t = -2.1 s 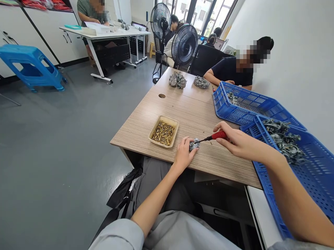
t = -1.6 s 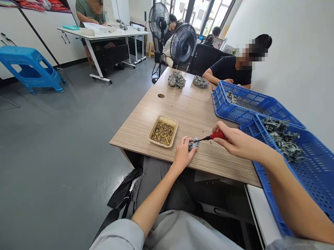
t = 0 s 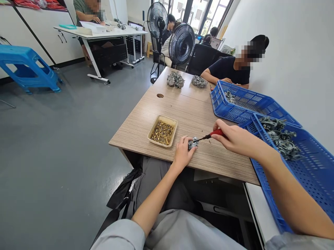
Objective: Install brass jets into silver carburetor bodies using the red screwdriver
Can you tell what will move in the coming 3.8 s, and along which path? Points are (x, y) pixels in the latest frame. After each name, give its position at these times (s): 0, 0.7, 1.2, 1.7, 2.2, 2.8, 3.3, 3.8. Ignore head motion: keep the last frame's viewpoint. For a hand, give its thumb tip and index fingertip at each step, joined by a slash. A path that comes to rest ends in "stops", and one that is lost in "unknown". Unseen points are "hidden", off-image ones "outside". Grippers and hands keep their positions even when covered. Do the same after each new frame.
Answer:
red-handled screwdriver: (211, 135) (210, 134) (209, 135) (207, 136) (210, 134) (223, 123) (216, 142) (200, 145)
left hand: (195, 147)/(193, 141) (195, 147)/(193, 141) (195, 147)/(193, 141) (195, 147)/(193, 141) (195, 147)/(193, 141) (195, 146)/(193, 141) (192, 141)/(192, 141) (193, 140)/(193, 140)
right hand: (211, 134)/(214, 133) (211, 134)/(214, 133) (211, 132)/(215, 132) (210, 134)/(214, 133) (211, 134)/(214, 133) (224, 122)/(227, 121) (209, 142)/(211, 139) (191, 152)/(196, 136)

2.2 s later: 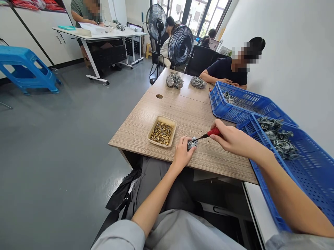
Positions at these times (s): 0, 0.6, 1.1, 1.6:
red-handled screwdriver: (209, 134) (222, 123) (215, 142) (199, 145)
left hand: (194, 147)/(193, 141) (195, 146)/(193, 141) (191, 141)/(192, 141) (193, 140)/(193, 140)
right hand: (210, 134)/(213, 133) (223, 122)/(226, 121) (208, 142)/(210, 139) (190, 151)/(195, 136)

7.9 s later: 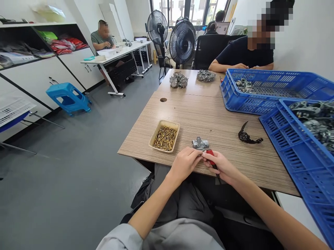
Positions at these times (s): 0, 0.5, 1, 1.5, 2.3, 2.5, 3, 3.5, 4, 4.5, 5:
red-handled screwdriver: (213, 165) (231, 162) (233, 163) (232, 162) (230, 159) stops
left hand: (203, 158)/(203, 156) (198, 145)/(199, 145) (200, 145)/(201, 145) (202, 146)/(202, 146) (201, 148)/(204, 147) (200, 148)/(204, 147) (202, 147)/(203, 147) (201, 146)/(204, 146) (201, 146)/(202, 146) (201, 147)/(204, 147) (204, 147)/(203, 146)
right hand: (201, 153)/(204, 159) (222, 149)/(218, 151) stops

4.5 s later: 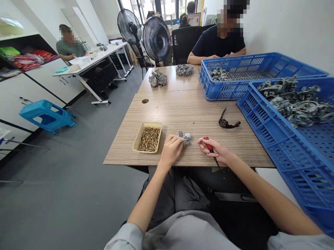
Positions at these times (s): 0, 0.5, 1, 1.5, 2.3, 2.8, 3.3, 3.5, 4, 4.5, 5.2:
red-handled screwdriver: (211, 150) (210, 149) (210, 149) (211, 149) (210, 149) (210, 150) (209, 150) (210, 150) (212, 149) (168, 130) (156, 131)
left hand: (183, 142)/(186, 141) (185, 142)/(185, 140) (183, 143)/(187, 141) (185, 142)/(185, 139) (185, 142)/(184, 138) (184, 142)/(185, 141) (184, 143)/(185, 141) (184, 143)/(185, 140) (183, 143)/(184, 140) (184, 144)/(184, 139) (184, 144)/(184, 135)
right hand: (202, 140)/(199, 143) (202, 141)/(198, 143) (202, 141)/(198, 143) (202, 141)/(199, 143) (201, 141)/(199, 143) (201, 141)/(199, 144) (201, 141)/(198, 144) (201, 141)/(198, 144) (204, 138)/(206, 145) (165, 126)/(169, 130) (154, 133)/(156, 131)

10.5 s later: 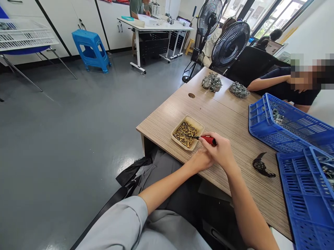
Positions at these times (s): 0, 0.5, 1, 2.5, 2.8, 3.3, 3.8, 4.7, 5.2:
red-handled screwdriver: (202, 139) (198, 139) (198, 136) (206, 137) (212, 140) (224, 137) (275, 145) (224, 160) (225, 160)
right hand: (200, 138)/(200, 138) (195, 139)/(195, 137) (195, 138)/(195, 135) (204, 136)/(204, 136) (210, 138)/(210, 139) (226, 132)/(225, 137) (258, 138)/(260, 143) (218, 157)/(218, 157) (219, 157)/(217, 155)

